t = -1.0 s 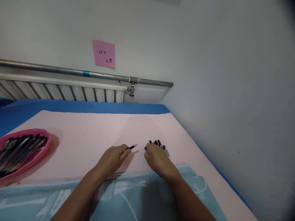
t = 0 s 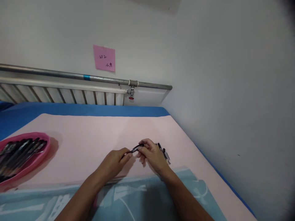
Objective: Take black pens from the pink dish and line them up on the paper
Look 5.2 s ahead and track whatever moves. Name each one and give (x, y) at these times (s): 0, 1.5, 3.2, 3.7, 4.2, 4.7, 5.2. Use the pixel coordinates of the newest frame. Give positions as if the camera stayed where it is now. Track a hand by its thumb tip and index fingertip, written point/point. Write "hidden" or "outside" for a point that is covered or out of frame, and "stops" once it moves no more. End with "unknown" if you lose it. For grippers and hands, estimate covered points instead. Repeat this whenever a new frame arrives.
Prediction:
black gel pen: hidden hidden (155, 155) (155, 155) (152, 149) (138, 157) (124, 155)
right hand: (139, 146)/(139, 143) (133, 149)/(134, 150) (133, 154)/(131, 156) (158, 147)/(155, 148) (155, 155)/(150, 151) (135, 157)/(133, 153) (152, 145)/(150, 145)

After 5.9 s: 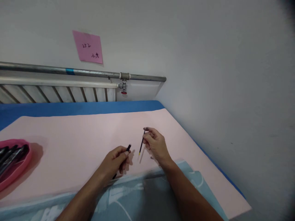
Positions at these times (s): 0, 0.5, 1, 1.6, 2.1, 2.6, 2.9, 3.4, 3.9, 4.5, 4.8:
black gel pen: (122, 161) (130, 160) (131, 163) (129, 166) (125, 162) (127, 160) stops
black ink refill: (142, 143) (148, 138) (149, 139) (148, 141) (135, 145) (135, 145) (136, 146) (137, 150) hidden hidden hidden
silver pen tip cone: (152, 158) (152, 158) (152, 158) (152, 158) (152, 158) (147, 154) (144, 152) (140, 149) (137, 151) (135, 156) (135, 156)
left hand: (130, 152)/(131, 155) (136, 157)/(138, 159) (136, 158)/(139, 160) (135, 158)/(139, 161) (132, 153)/(134, 155) (132, 153)/(134, 155) (133, 154)/(133, 159) (133, 157)/(133, 163) (133, 158)/(131, 165) (132, 159)/(131, 166) (132, 160)/(131, 167)
right hand: (144, 135)/(143, 129) (156, 130)/(157, 126) (156, 130)/(158, 127) (157, 131)/(160, 126) (150, 143)/(147, 146) (152, 155)/(149, 157) (144, 149)/(141, 146) (144, 150)/(140, 149) (142, 151)/(136, 151) (140, 154)/(134, 153) (139, 154)/(135, 155)

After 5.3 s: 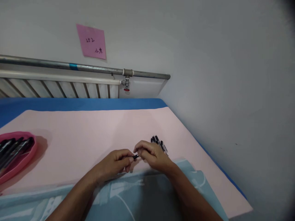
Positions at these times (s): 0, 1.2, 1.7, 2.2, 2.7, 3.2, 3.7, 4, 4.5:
left hand: (134, 158)/(133, 165) (132, 155)/(130, 163) (132, 156)/(131, 164) (132, 157)/(131, 164) (132, 156)/(130, 167) (132, 157)/(129, 164) (135, 159)/(134, 161) (133, 156)/(129, 163) (131, 155)/(127, 164)
right hand: (140, 151)/(135, 153) (135, 152)/(137, 157) (135, 153)/(134, 154) (136, 153)/(135, 156) (136, 151)/(138, 158) (135, 151)/(137, 155) (135, 153)/(136, 156) (153, 134)/(149, 139) (155, 142)/(155, 145)

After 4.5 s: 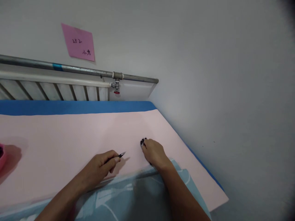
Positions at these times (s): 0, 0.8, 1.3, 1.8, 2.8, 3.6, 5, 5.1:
black gel pen: (116, 158) (115, 157) (114, 158) (116, 161) (64, 147) hidden hidden hidden
clear pen cap with black clip: (142, 143) (134, 141) (124, 149) hidden hidden hidden hidden hidden
black gel pen: hidden hidden hidden (144, 150) (144, 150) (144, 150) (113, 158) (112, 159)
left hand: (119, 158)/(114, 169) (119, 156)/(115, 167) (119, 159)/(119, 163) (120, 162)/(118, 165) (65, 150)/(71, 151) (37, 145)/(43, 139) (120, 145)/(120, 152) (120, 145)/(120, 152)
right hand: (144, 144)/(144, 147) (132, 142)/(132, 136) (124, 149)/(124, 147) (121, 152)/(123, 158) unknown

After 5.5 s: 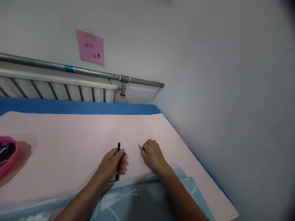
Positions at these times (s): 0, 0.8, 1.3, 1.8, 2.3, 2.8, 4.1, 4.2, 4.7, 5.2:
black gel pen: (118, 161) (130, 156) (131, 158) (131, 158) (128, 154) (128, 154) (134, 160) (134, 160) (131, 167) (127, 176)
black ink refill: (142, 149) (153, 142) (151, 144) (141, 149) (133, 148) (134, 148) hidden hidden hidden hidden
left hand: (126, 148)/(126, 156) (132, 156)/(137, 158) (133, 158)/(139, 159) (133, 158)/(135, 165) (130, 154)/(134, 156) (130, 154)/(133, 160) (136, 159)/(138, 169) (136, 160)/(138, 169) (137, 159)/(139, 167) (136, 161)/(140, 172)
right hand: (144, 149)/(144, 151) (158, 138)/(159, 138) (155, 139)/(156, 140) (143, 148)/(141, 146) (156, 152)/(153, 155) (158, 157)/(155, 159) (143, 151)/(142, 150) (142, 151)/(141, 151) (142, 154)/(142, 150) (144, 157)/(144, 151)

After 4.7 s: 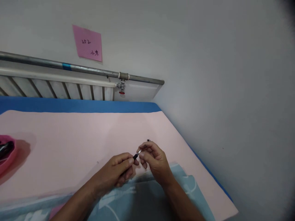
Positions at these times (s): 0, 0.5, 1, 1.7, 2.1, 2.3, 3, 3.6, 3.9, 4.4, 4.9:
black gel pen: (129, 165) (125, 174) (126, 175) (123, 173) (124, 174) (124, 175) (123, 174) (123, 174) (123, 173) (125, 153) (128, 159)
clear pen cap with black clip: (149, 152) (149, 152) (149, 152) (149, 152) (149, 152) (149, 152) (149, 152) (149, 152) (149, 152) (149, 152) (143, 148)
left hand: (135, 157)/(137, 165) (134, 159)/(138, 170) (133, 160)/(139, 171) (132, 157)/(135, 169) (133, 158)/(136, 171) (134, 158)/(136, 172) (134, 157)/(136, 170) (134, 157)/(136, 169) (133, 157)/(137, 168) (130, 154)/(131, 153) (133, 157)/(135, 163)
right hand: (140, 152)/(141, 148) (142, 155)/(142, 149) (142, 156)/(143, 148) (139, 155)/(135, 150) (139, 153)/(138, 152) (139, 153)/(138, 155) stops

